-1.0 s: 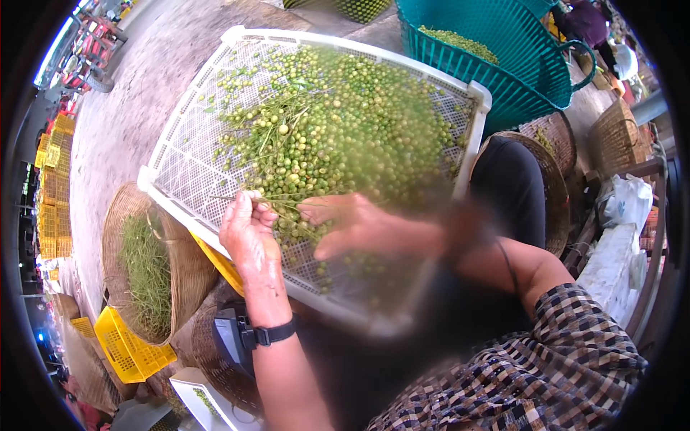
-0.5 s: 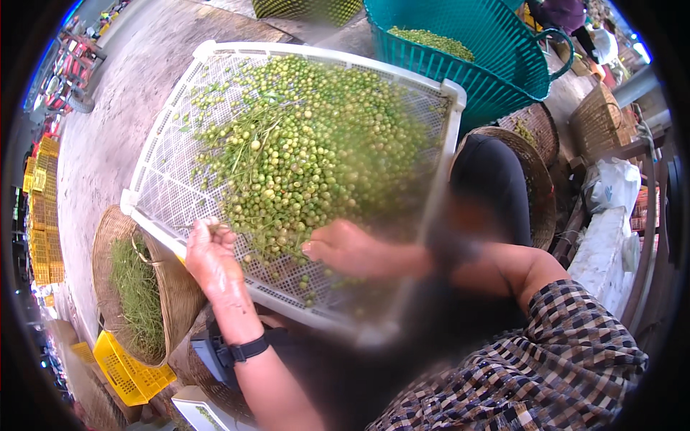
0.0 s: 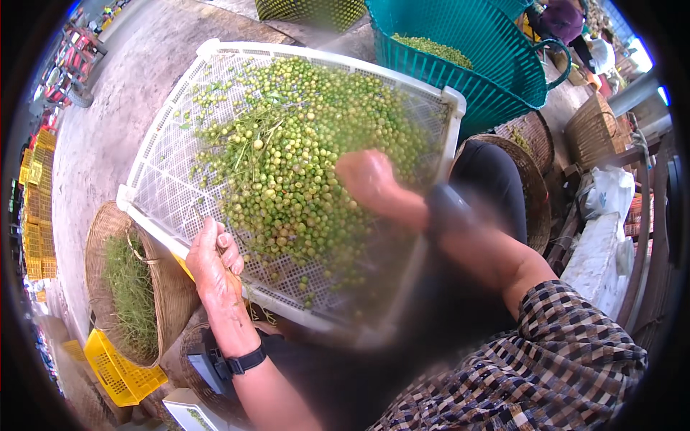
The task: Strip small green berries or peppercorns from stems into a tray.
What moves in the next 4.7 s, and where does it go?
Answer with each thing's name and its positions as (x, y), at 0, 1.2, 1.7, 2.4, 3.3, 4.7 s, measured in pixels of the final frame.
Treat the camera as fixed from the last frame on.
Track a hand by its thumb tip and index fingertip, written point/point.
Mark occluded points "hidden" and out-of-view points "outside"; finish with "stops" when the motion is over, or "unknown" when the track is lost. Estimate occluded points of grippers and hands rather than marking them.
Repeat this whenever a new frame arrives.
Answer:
bunch of thin green berry stems: (224, 250) (289, 219) (286, 224) (272, 234) (255, 240) (314, 219)
left hand: (204, 219)/(214, 229) (293, 212)/(296, 214) (285, 210)/(287, 214) (256, 209)/(258, 213) (240, 214)/(247, 220) (327, 218)/(329, 224)
right hand: (343, 172)/(347, 178) (307, 217)/(312, 222) (303, 240)/(305, 235) (316, 234)/(313, 238) (395, 193)/(396, 193) (336, 212)/(338, 216)

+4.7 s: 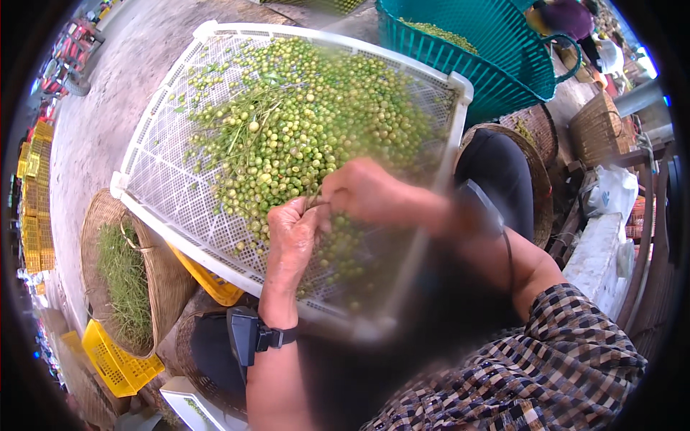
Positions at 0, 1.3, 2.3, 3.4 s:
bunch of thin green berry stems: (313, 205) (209, 215) (295, 198) (203, 211)
left hand: (326, 204)/(328, 210) (226, 202)/(225, 219) (311, 199)/(310, 207) (219, 208)/(223, 210)
right hand: (336, 198)/(338, 202) (311, 241)/(313, 238) (318, 193)/(320, 196) (310, 214)/(312, 218)

